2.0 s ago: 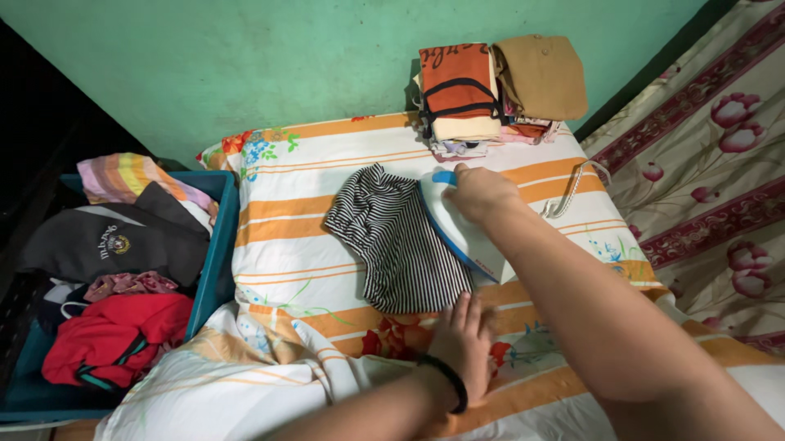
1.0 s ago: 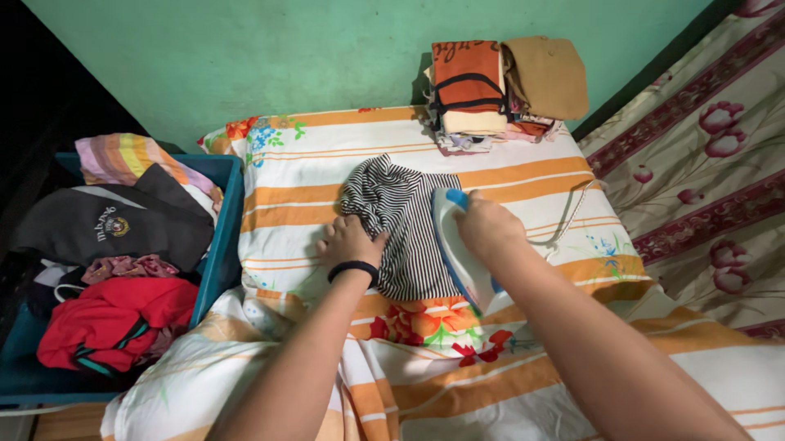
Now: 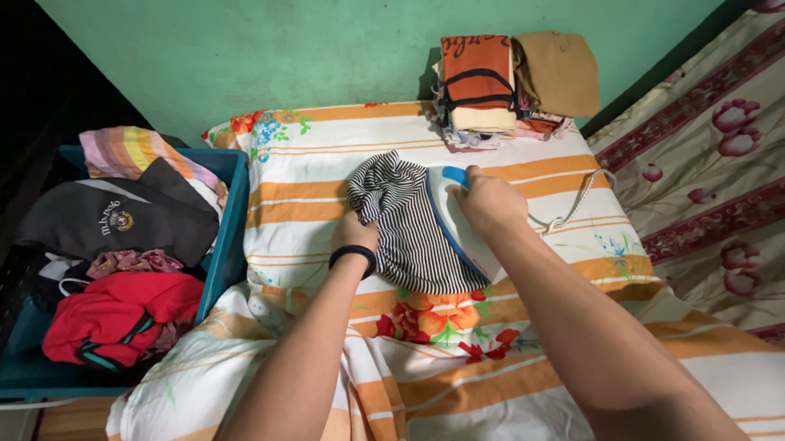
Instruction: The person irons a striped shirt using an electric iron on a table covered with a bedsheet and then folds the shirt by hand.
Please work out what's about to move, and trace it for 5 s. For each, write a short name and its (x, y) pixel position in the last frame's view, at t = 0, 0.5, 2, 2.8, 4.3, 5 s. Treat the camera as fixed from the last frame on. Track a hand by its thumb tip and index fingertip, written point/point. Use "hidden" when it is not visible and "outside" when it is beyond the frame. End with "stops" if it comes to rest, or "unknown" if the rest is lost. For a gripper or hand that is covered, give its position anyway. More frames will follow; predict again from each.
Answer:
blue and white electric iron: (462, 225) (473, 228) (493, 209) (452, 220) (465, 216) (461, 218)
left hand: (374, 220)/(366, 218) (376, 223)/(360, 224) (377, 224)/(364, 233) (375, 223)/(367, 233) (379, 228)/(375, 243) (388, 251)/(380, 259)
right hand: (450, 188)/(472, 185) (463, 191)/(483, 187) (458, 179)/(493, 183) (414, 213)/(453, 206) (431, 212)/(469, 199) (424, 212)/(466, 204)

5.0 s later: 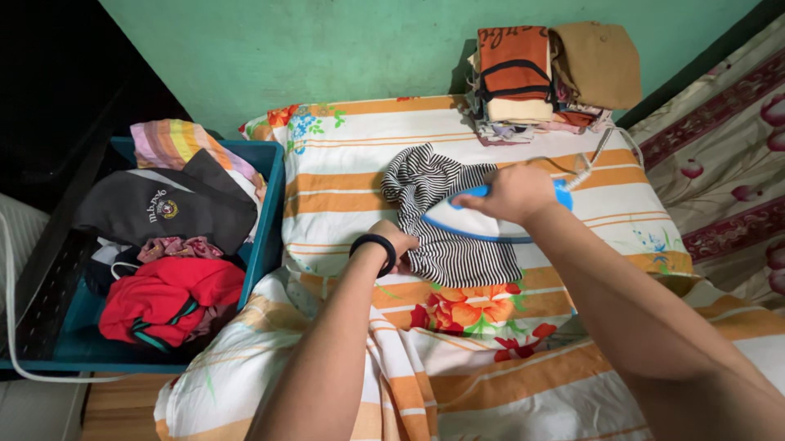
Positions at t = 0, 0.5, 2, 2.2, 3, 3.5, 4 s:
blue and white electric iron: (493, 213) (525, 245) (533, 240) (546, 250) (536, 260) (518, 273) (514, 270)
left hand: (417, 245)/(408, 252) (412, 242)/(409, 253) (427, 242)/(414, 255) (425, 246)/(413, 261) (421, 259)/(405, 266) (419, 264)/(408, 264) (415, 266)/(407, 262)
right hand: (456, 207)/(498, 199) (492, 246)/(526, 228) (494, 229)/(535, 228) (510, 246)/(543, 233) (498, 260)/(531, 242) (479, 276)/(514, 256) (471, 260)/(513, 253)

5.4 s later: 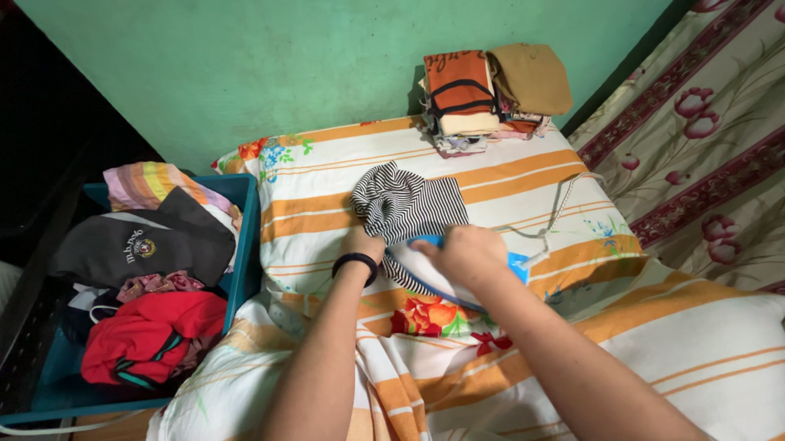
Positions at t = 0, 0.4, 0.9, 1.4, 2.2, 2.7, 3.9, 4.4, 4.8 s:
blue and white electric iron: (456, 271) (470, 257) (462, 247) (480, 229) (497, 214) (521, 212) stops
black and white striped shirt: (411, 220) (409, 224) (405, 223) (413, 232) (419, 233) (420, 232) (384, 262) (384, 271) (372, 254)
left hand: (376, 239)/(373, 235) (377, 228)/(367, 234) (371, 231)/(363, 237) (372, 234)/(365, 241) (372, 233)/(365, 240) (374, 235)/(366, 241) (354, 258)/(331, 256) (351, 228)/(348, 235) (318, 221)/(289, 207)
right hand: (412, 246)/(452, 252) (433, 224)/(467, 236) (426, 214)/(462, 230) (452, 197)/(486, 205) (470, 181)/(504, 188) (494, 176)/(527, 184) (418, 284)/(451, 285) (378, 202)/(389, 195) (379, 178)/(396, 174)

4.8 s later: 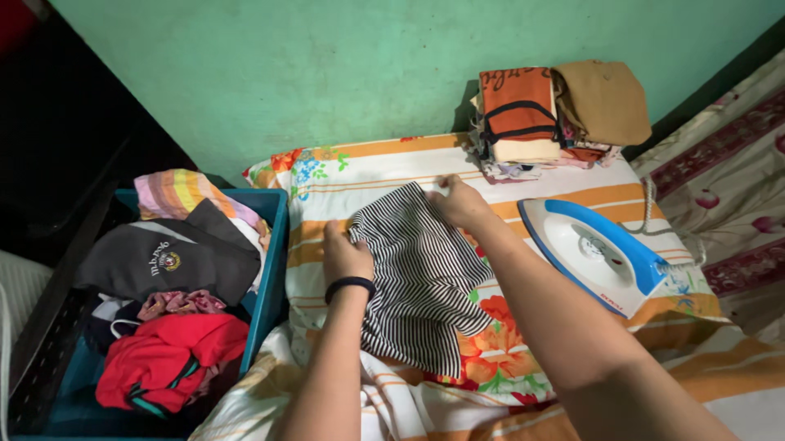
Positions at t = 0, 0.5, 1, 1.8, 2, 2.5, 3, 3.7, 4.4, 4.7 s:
blue and white electric iron: (591, 254) (591, 254) (591, 254) (596, 252) (563, 255) (535, 274) (533, 271) (465, 264) (482, 266) (510, 272)
black and white striped shirt: (415, 277) (416, 265) (425, 272) (423, 272) (431, 276) (424, 273) (422, 271) (415, 275) stops
left hand: (360, 237)/(330, 220) (460, 308)/(460, 304) (467, 283)/(446, 239) (530, 323)/(508, 273) (448, 256)/(433, 250) (404, 280)/(380, 277) (391, 257)/(373, 268) (378, 281)/(366, 285) (374, 287)/(362, 286) (389, 263)/(370, 271)
right hand: (428, 194)/(445, 190) (476, 268)/(491, 269) (487, 268)/(503, 251) (579, 221)/(611, 219) (552, 224)/(592, 231) (501, 250)/(522, 242) (496, 267)/(536, 256) (426, 243)/(467, 248) (442, 245)/(481, 250) (472, 253)/(507, 247)

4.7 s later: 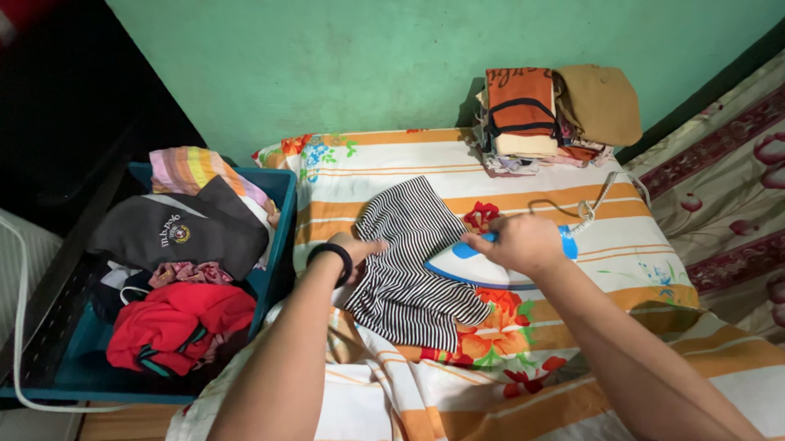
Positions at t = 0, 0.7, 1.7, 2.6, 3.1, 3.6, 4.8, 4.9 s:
blue and white electric iron: (499, 260) (438, 247) (453, 247) (449, 234) (455, 222) (451, 225) (435, 217) (441, 222)
left hand: (384, 252)/(365, 260) (366, 239)/(358, 244) (399, 196)/(384, 184) (392, 181)/(397, 176) (400, 176)/(395, 175) (404, 177)/(388, 185) (362, 215)/(350, 219) (355, 214)/(344, 219)
right hand: (464, 241)/(497, 237) (399, 227)/(432, 229) (426, 253)/(453, 238) (418, 234)/(456, 219) (417, 207)/(458, 201) (415, 208)/(453, 204) (407, 185)/(438, 183) (411, 191)/(445, 191)

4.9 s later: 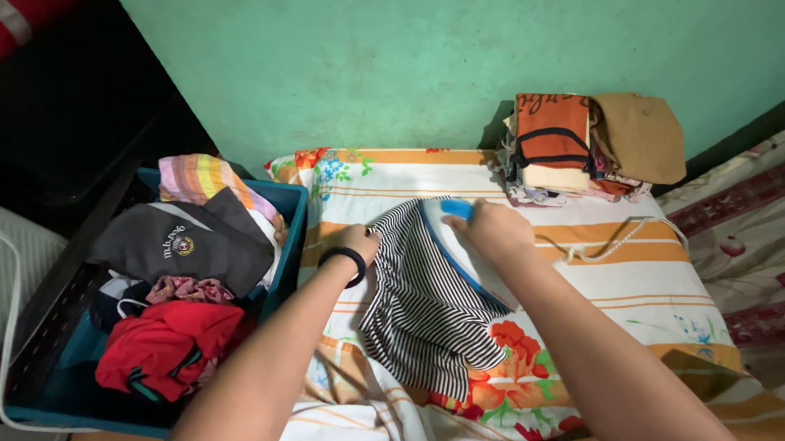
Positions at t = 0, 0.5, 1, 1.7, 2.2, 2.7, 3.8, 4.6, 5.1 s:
blue and white electric iron: (473, 252) (483, 250) (501, 259) (479, 263) (451, 262) (468, 268) (482, 261) (479, 251) (436, 252)
left hand: (380, 234)/(367, 238) (384, 231)/(370, 237) (384, 230)/(371, 237) (375, 226)/(374, 239) (387, 254)/(385, 265) (383, 271)/(376, 280) (384, 251)/(374, 268) (376, 245)/(370, 263) (372, 247)/(370, 263)
right hand: (445, 218)/(480, 219) (457, 213)/(493, 217) (472, 221)/(512, 228) (444, 239)/(487, 245) (417, 249)/(454, 247) (435, 260)/(463, 250) (445, 237)/(485, 242) (437, 230)/(482, 234) (395, 236)/(438, 236)

